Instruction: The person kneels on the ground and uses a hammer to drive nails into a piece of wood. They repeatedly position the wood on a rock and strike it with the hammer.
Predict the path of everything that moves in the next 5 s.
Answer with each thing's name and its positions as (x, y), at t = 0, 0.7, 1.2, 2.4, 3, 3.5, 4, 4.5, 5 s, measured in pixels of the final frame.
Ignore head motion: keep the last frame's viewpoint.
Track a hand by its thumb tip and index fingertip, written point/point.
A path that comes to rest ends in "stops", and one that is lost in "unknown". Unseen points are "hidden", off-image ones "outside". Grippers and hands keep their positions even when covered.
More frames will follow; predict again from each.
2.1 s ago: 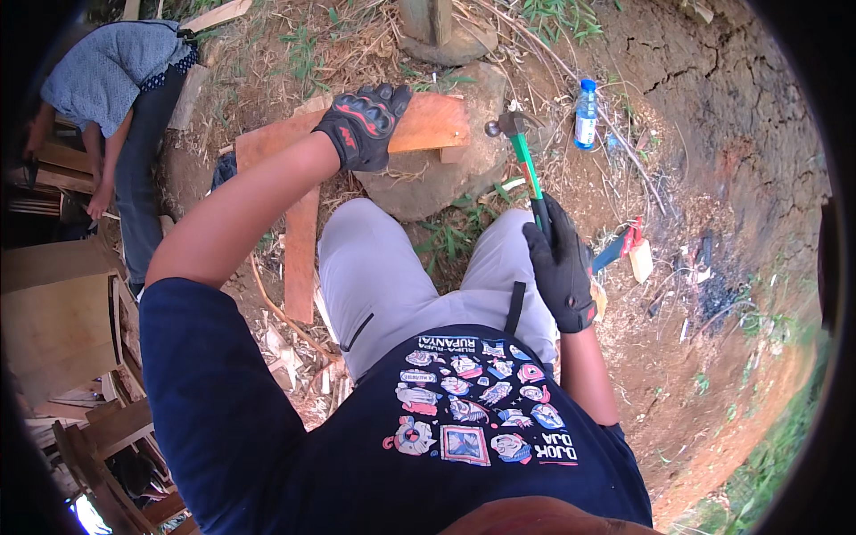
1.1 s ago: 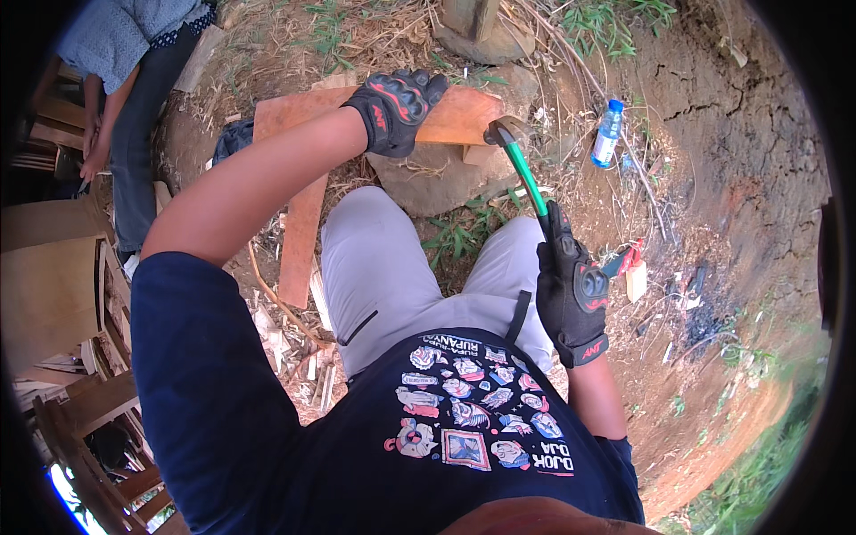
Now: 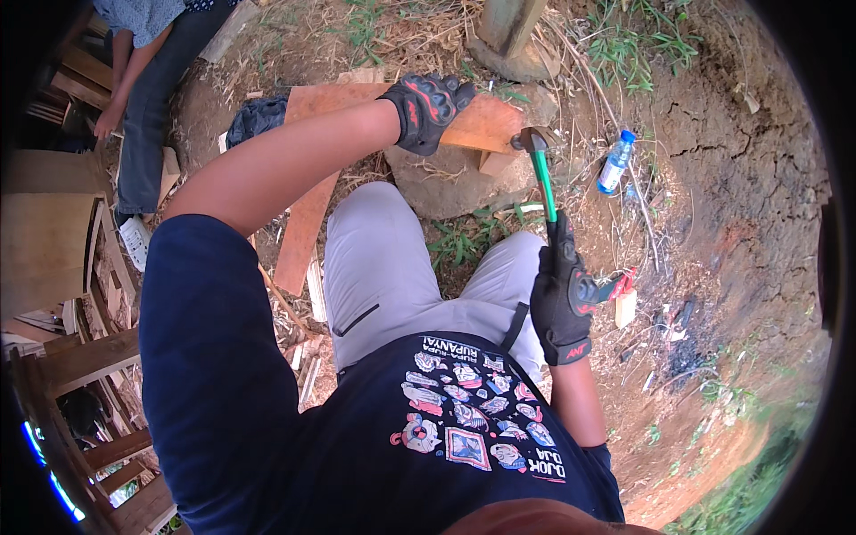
claw hammer with green and black handle: (547, 191) (542, 193) (563, 168) (571, 185) (493, 112) stops
reddish wooden plank assembly with end block: (408, 114) (407, 115) (395, 117) (400, 124) (373, 183) (371, 169) (370, 165) (389, 212) (377, 217)
left hand: (425, 135)/(464, 86) (430, 130)/(463, 84) (420, 134)/(452, 86) (423, 141)/(452, 91) (404, 191)/(417, 139) (403, 180)/(408, 119) (403, 173)/(409, 113) (443, 202)/(454, 163) (442, 207)/(450, 163)
right hand: (550, 260)/(562, 218) (546, 248)/(558, 210) (561, 235)/(582, 192) (559, 237)/(580, 205) (511, 133)/(507, 116) (508, 238)/(520, 210) (524, 320)/(540, 296) (518, 224)/(536, 194) (506, 167)/(498, 147)

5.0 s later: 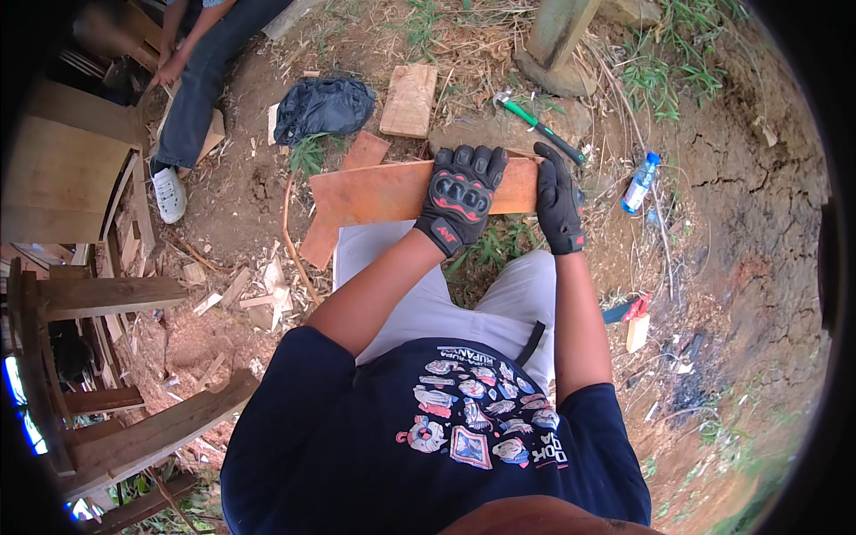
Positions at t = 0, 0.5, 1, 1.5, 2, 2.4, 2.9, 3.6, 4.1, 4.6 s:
reddish wooden plank assembly with end block: (423, 191) (432, 206) (424, 193) (423, 186) (427, 164) (424, 153) (428, 154) (441, 143) (455, 135) (458, 138)
small metal nail: hidden hidden hidden hidden hidden hidden hidden (567, 176) (540, 127) (510, 132)
left hand: (484, 191)/(498, 152) (495, 208)/(510, 172) (468, 204)/(478, 153) (469, 197)/(480, 147) (462, 177)/(478, 128) (454, 166)/(469, 115) (509, 190)/(519, 121) (508, 179)/(524, 124) (501, 179)/(529, 129) (505, 183)/(527, 130)
right hand: (546, 163)/(540, 147) (509, 135)/(506, 130) (472, 117)/(476, 120) (489, 113)/(484, 114) (546, 125)/(544, 118) (541, 145)/(543, 135) (542, 148)/(539, 143) (570, 181)/(576, 175) (546, 136)/(548, 133) (517, 121)/(514, 116)

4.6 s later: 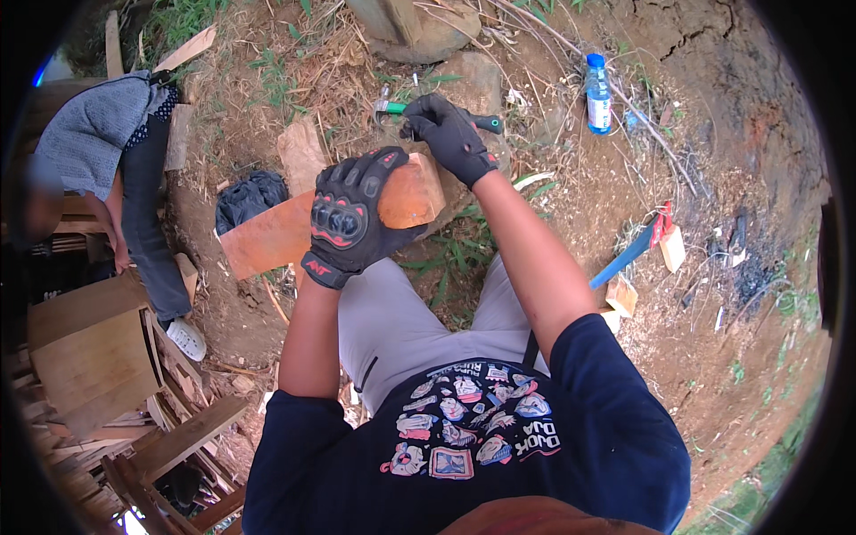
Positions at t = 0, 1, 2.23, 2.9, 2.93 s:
right hand: (410, 123)/(406, 118) (399, 136)/(397, 126) (410, 132)/(407, 124) (421, 129)/(418, 123) (421, 129)/(418, 122)

